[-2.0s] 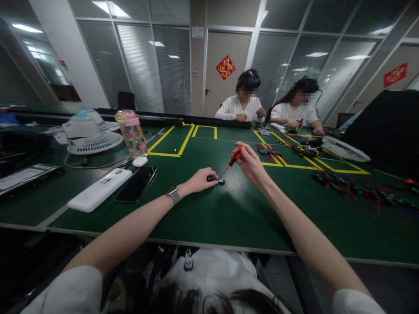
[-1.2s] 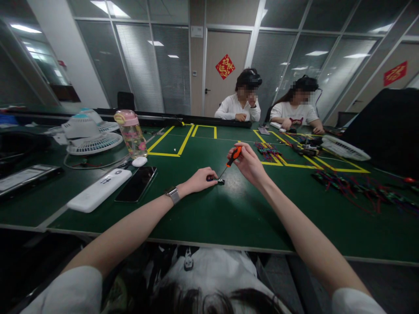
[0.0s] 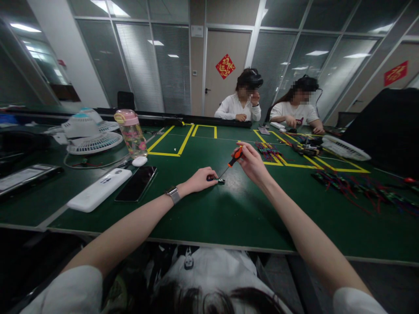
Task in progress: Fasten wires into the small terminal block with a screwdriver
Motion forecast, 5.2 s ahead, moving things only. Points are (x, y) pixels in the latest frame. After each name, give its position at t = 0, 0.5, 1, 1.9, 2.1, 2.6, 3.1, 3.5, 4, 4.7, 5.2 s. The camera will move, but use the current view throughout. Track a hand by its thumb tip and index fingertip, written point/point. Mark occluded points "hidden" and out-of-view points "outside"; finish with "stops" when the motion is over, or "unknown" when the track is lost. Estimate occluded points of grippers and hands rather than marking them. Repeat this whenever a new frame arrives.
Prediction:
right hand: (243, 146)/(238, 145) (241, 148)/(239, 147) (242, 148)/(240, 147) (232, 151)/(227, 152) (236, 150)/(233, 149) (239, 147)/(236, 148) (242, 146)/(238, 147) (242, 146)/(237, 145) (238, 149)/(235, 148) (237, 150)/(232, 147) (237, 149)/(235, 149)

